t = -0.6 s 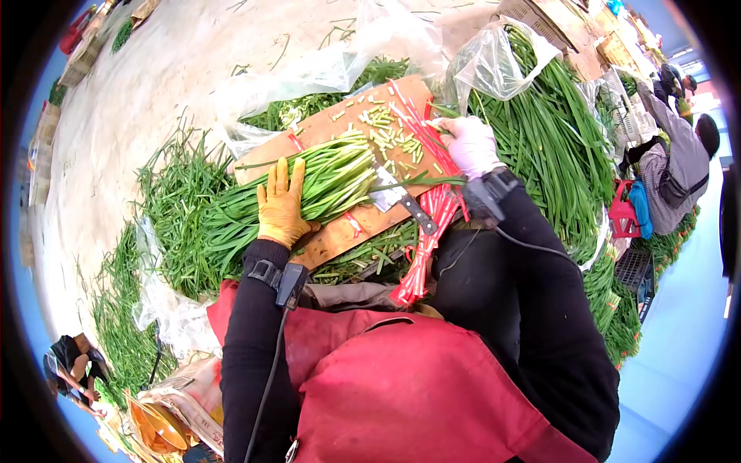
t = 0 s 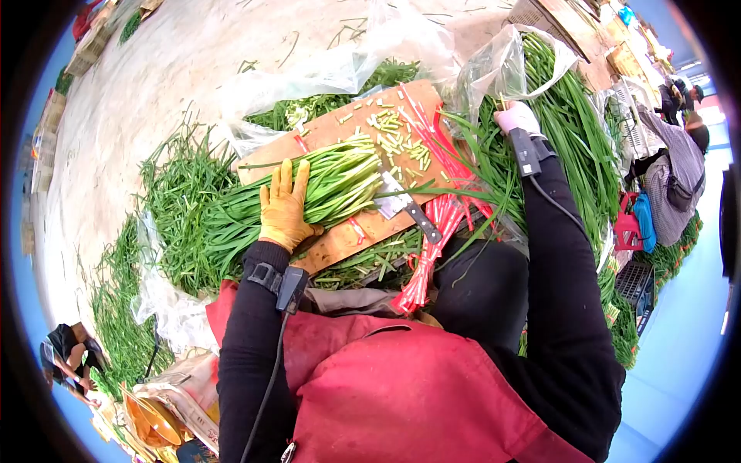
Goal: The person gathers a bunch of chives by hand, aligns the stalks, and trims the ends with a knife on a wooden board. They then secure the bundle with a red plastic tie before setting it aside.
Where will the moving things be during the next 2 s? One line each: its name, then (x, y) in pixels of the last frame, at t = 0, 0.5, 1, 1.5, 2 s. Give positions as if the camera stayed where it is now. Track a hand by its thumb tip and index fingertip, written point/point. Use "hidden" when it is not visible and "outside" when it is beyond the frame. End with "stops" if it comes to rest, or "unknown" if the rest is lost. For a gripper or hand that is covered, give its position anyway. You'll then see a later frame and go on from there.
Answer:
small handful of chive stalks: (489, 162) (545, 185) (590, 178) (537, 322) (494, 364)
left hand: (317, 230)/(305, 163) (322, 235)/(304, 164) (342, 201)/(315, 146) (548, 341)/(546, 287) (480, 377)/(472, 357)
right hand: (495, 113)/(501, 108) (569, 100)/(564, 109) (666, 139)/(641, 136) (598, 277)/(570, 260) (513, 354)/(493, 326)

